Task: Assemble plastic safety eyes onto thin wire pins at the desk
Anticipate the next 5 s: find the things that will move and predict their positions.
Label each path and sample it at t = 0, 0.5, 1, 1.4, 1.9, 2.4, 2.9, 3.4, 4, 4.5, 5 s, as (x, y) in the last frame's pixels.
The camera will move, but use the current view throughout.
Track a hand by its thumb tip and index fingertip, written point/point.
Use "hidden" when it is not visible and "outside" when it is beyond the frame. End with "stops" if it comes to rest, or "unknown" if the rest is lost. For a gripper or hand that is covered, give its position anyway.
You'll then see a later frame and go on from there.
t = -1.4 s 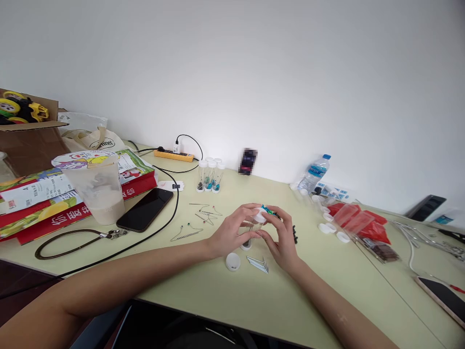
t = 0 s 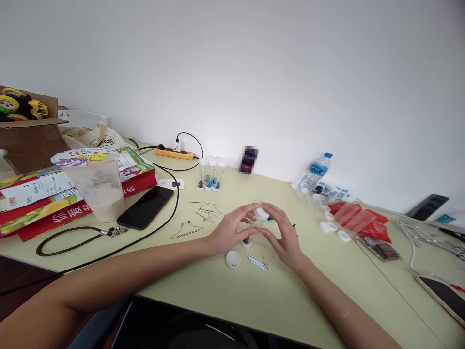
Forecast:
clear plastic tube with white caps: (254, 227) (253, 227) (252, 226) (252, 217) (213, 179) (213, 179) (210, 177) stops
left hand: (259, 231)/(261, 206) (259, 231)/(261, 207) (256, 230)/(262, 210) (254, 230)/(253, 196) (217, 186)/(214, 178) (213, 187)/(207, 177) (229, 215)/(234, 217) (219, 205)/(220, 206) (240, 211)/(237, 210) (225, 193)/(225, 189) (207, 201)/(207, 203)
right hand: (262, 228)/(264, 208) (262, 227)/(263, 208) (262, 228)/(261, 212) (259, 224)/(266, 200) (265, 219)/(264, 201) (263, 220)/(261, 204) (302, 205)/(291, 204) (269, 218)/(267, 214) (266, 217)/(262, 216) (283, 217)/(281, 210) (278, 219)/(276, 214)

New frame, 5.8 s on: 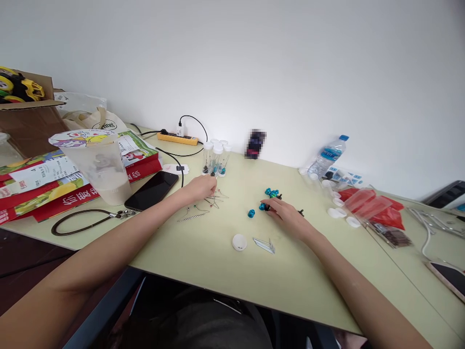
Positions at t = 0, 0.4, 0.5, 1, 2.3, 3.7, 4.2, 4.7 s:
thin wire pin: hidden hidden (230, 188) (253, 200) (257, 202) stops
left hand: (209, 193)/(211, 196) (217, 190)/(217, 194) (226, 191)/(226, 193) (254, 206)/(254, 208) (252, 210)/(254, 212) (253, 206)/(256, 210) (243, 208)/(243, 211) (237, 256)/(245, 241)
right hand: (271, 209)/(261, 203) (268, 210)/(261, 202) (268, 210)/(260, 202) (266, 211)/(258, 200) (263, 237)/(262, 239) (264, 234)/(263, 236) (265, 229)/(267, 236) (262, 227)/(265, 234)

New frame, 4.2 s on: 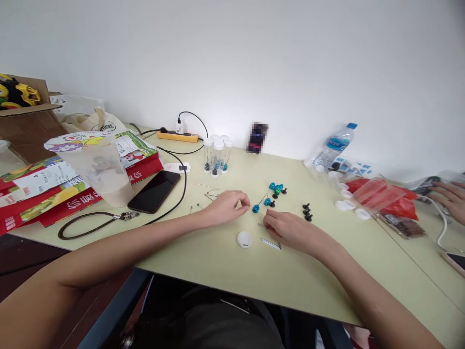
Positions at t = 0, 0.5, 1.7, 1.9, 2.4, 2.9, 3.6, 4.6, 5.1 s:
white round cap: (245, 239) (244, 240) (244, 226) (244, 227) (244, 227) (245, 227) (244, 228) (244, 228) (245, 222)
thin applicator stick: hidden hidden (249, 228) (249, 228) (249, 226) (250, 226) (249, 227) (249, 226) (258, 216)
left hand: (247, 205)/(248, 208) (243, 254)/(250, 238) (242, 236)/(251, 226) (243, 236)/(251, 226) (243, 237)/(250, 226) (244, 239)/(251, 226) (242, 237)/(251, 227) (243, 237)/(250, 227) (247, 235)/(247, 221)
right hand: (271, 225)/(273, 233) (268, 224)/(271, 230) (261, 232)/(252, 231) (259, 232)/(252, 234) (260, 232)/(253, 235) (260, 231)/(254, 236) (261, 231)/(252, 233) (261, 232)/(253, 236) (264, 220)/(261, 222)

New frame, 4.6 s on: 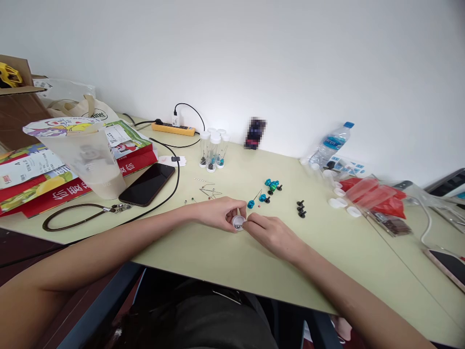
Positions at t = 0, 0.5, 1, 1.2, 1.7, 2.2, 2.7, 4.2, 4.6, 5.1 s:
teal plastic eye piece: (251, 205) (251, 205) (251, 205) (251, 203) (249, 196) (248, 191) (250, 193) (251, 196) stops
thin wire pin: (257, 195) (257, 195) (257, 195) (257, 194) (255, 186) (251, 177) (251, 177) (252, 182) (253, 184) (254, 190)
thin applicator stick: (243, 221) (253, 211) (268, 200) (271, 198) (271, 194) (271, 194) (262, 194) (259, 198) stops
left hand: (237, 231)/(244, 222) (241, 229)/(242, 216) (248, 202)/(249, 197) (253, 208)/(255, 199) (254, 204)/(248, 197) (254, 197)/(256, 192) (253, 196)/(255, 193) (254, 203)/(252, 198) (255, 204)/(252, 199) (256, 203)/(255, 201)
right hand: (255, 227)/(247, 231) (258, 215)/(255, 217) (270, 200)/(271, 203) (277, 195)/(276, 198) (277, 193)/(277, 197) (276, 193)/(275, 196) (269, 197)/(266, 199) (266, 202)/(261, 204) (265, 201)/(262, 204) (264, 200)/(263, 209)

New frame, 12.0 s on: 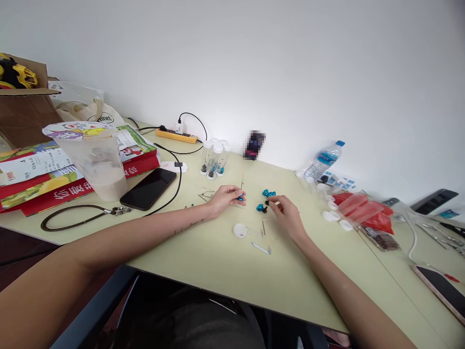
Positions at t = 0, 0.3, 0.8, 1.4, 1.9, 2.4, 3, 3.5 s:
small black plastic piece: (264, 210) (265, 209) (267, 202) (252, 197) (254, 198) stops
left hand: (245, 191)/(246, 196) (249, 201)/(247, 197) (250, 203)/(249, 199) (244, 192)/(243, 191) (245, 195)/(246, 193) (246, 196)/(247, 194) (248, 201)/(248, 194) (249, 202)/(247, 196)
right hand: (272, 202)/(267, 202) (267, 211)/(264, 209) (268, 205)/(267, 204) (257, 194)/(251, 203) (257, 201)/(253, 198) (254, 204)/(255, 200) stops

